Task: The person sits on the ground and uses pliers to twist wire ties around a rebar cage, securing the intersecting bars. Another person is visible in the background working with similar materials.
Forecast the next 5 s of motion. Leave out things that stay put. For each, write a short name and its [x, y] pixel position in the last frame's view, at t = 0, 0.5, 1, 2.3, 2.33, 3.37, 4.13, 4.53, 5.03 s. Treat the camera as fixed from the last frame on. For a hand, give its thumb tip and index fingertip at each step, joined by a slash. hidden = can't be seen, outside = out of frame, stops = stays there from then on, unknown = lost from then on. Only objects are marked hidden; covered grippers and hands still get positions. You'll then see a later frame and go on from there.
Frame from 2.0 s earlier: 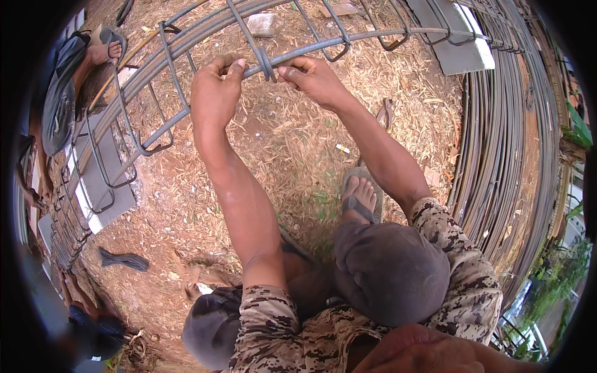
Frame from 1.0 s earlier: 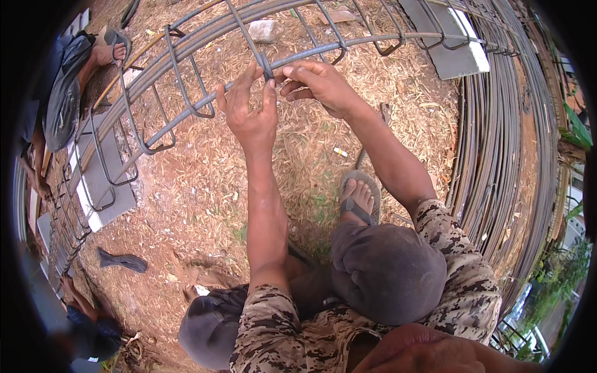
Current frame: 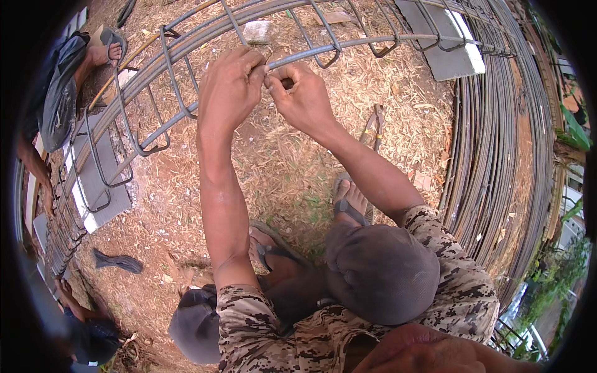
long pliers with yellow-banded handles: [374, 131] [374, 131] [374, 131] [419, 138] [418, 137] [328, 95] [335, 114] [337, 115] [325, 118]
short piece of tie wire: [265, 73] [277, 72] [262, 76] [262, 76] [262, 76] [262, 76] [264, 78] [284, 69] [293, 75]
left hand: [265, 67]/[261, 63] [264, 65]/[265, 60] [209, 117]/[217, 110] [396, 129]/[420, 149] [394, 128]/[420, 142] [278, 64]/[319, 79] [303, 77]/[326, 93] [330, 84]/[335, 104] [331, 96]/[330, 112]
right hand: [270, 79]/[274, 82] [271, 73]/[270, 86] [334, 130]/[353, 113] [377, 164]/[380, 139] [373, 163]/[377, 134] [287, 95]/[291, 88] [336, 156]/[343, 167] [347, 174]/[355, 154] [331, 153]/[340, 137]

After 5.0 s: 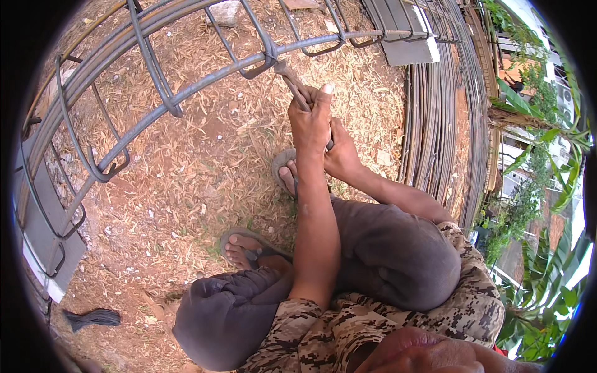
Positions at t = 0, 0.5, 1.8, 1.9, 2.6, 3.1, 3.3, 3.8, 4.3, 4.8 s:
long pliers with yellow-banded handles: [308, 107] [305, 106] [332, 106] [335, 104] [332, 91] [334, 87] [333, 79] [337, 89] [342, 97] [358, 113]
short piece of tie wire: [274, 62] [245, 76] [264, 65] [262, 66] [270, 63] [275, 60] [275, 61] [275, 58] [274, 61] [269, 57]
left hand: [326, 86]/[322, 102] [198, 66]/[220, 60] [258, 75]/[273, 76] [300, 96]/[322, 94] [323, 63]/[328, 86] [340, 64]/[342, 90] [337, 59]/[346, 84] [335, 69]/[334, 95] [317, 66]/[336, 88] [327, 83]/[344, 88]
right hand: [316, 143]/[323, 126] [316, 144]/[321, 125] [358, 150]/[339, 144] [363, 147]/[342, 146] [352, 143]/[357, 116] [368, 142]/[365, 133] [373, 143]/[380, 102] [374, 135]/[367, 149] [375, 124]/[360, 153] [389, 145]/[365, 156]

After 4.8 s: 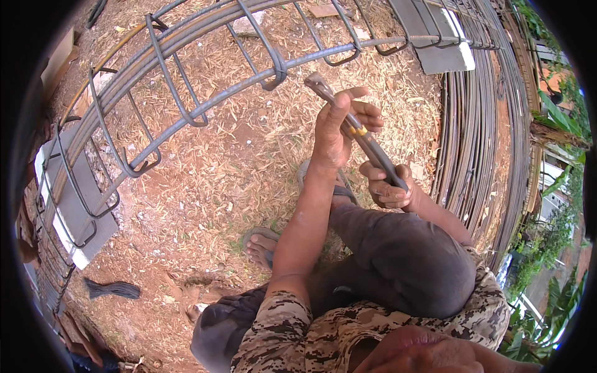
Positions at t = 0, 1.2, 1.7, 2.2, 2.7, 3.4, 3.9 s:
long pliers with yellow-banded handles: [356, 129] [319, 140] [327, 138] [321, 123] [318, 141] stops
bundle of dark tie wire: [112, 289] [112, 289] [112, 289] [112, 289] [108, 289] [130, 307] [135, 307]
left hand: [339, 95]/[362, 99] [285, 88]/[288, 94] [295, 115]/[289, 130] [141, 293]/[140, 295] [131, 272]/[134, 285] [144, 303]/[147, 300] [147, 307]/[150, 304]
right hand: [406, 161]/[381, 170] [331, 151]/[328, 153] [330, 145]/[329, 148] [329, 135]/[335, 140] [334, 141]/[345, 123] [145, 299]/[144, 288] [149, 299]/[154, 293]

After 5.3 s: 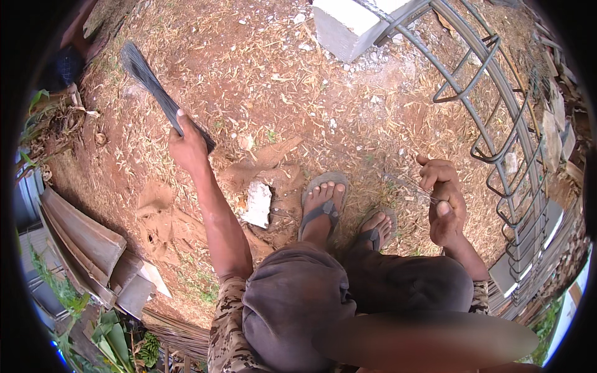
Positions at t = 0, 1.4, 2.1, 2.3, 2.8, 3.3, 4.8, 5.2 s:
long thin strands of tie wire: [420, 193] [546, 261] [470, 237] [471, 225] [476, 226] [514, 248] [519, 250] [525, 237]
right hand: [437, 202]/[426, 201] [476, 283]/[465, 273] [459, 242]/[456, 230] [441, 244]/[440, 234] [453, 247]/[458, 235] [503, 256]/[508, 241] [521, 262]/[529, 253] [526, 255]/[536, 241]

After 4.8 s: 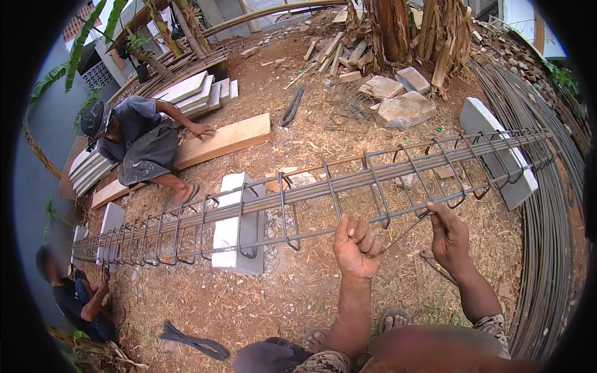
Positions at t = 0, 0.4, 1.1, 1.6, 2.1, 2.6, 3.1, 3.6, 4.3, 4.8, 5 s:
long thin strands of tie wire: [404, 233] [381, 232] [354, 277] [347, 236] [340, 240] [338, 273] [337, 242] [325, 249] [322, 287] [324, 246] [327, 239]
left hand: [342, 213]/[349, 231] [305, 227]/[320, 244] [303, 218]/[314, 223] [259, 235]/[269, 241] [237, 186]/[249, 176] [273, 201]/[294, 215] [247, 205]/[271, 226] [254, 213]/[272, 231] [239, 229]/[251, 246] [242, 225]/[260, 229] [257, 213]/[273, 226]
right hand: [422, 228]/[418, 215] [414, 222]/[406, 206] [381, 281]/[369, 265] [398, 233]/[385, 218] [406, 267]/[398, 273] [358, 306]/[337, 287] [386, 247]/[382, 234] [355, 251]/[345, 241] [385, 306]/[381, 303] [372, 266]/[361, 249] [346, 290]/[326, 276]

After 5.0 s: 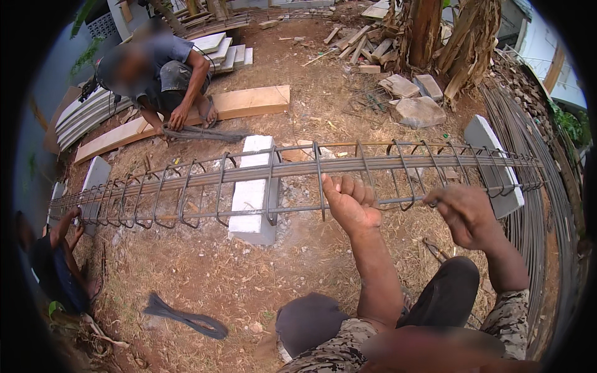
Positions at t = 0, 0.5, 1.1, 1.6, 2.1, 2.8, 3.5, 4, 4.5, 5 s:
long thin strands of tie wire: [401, 202] [373, 254] [377, 241] [400, 183] [414, 207] [404, 244] [410, 216] [404, 214] [414, 234] [425, 212]
left hand: [319, 174]/[337, 188] [304, 181]/[319, 199] [303, 183]/[316, 199] [303, 183]/[318, 198] [337, 165]/[358, 162] [341, 172]/[362, 191] [322, 182]/[337, 199] [333, 165]/[351, 172] [363, 165]/[377, 182] [366, 166]/[377, 187]
right hand: [416, 249]/[403, 234] [411, 241]/[402, 234] [416, 235]/[405, 227] [436, 196]/[428, 182] [445, 239]/[440, 232] [436, 236]/[436, 230] [442, 219]/[432, 208] [436, 244]/[432, 240] [429, 247]/[430, 241] [440, 226]/[437, 227]

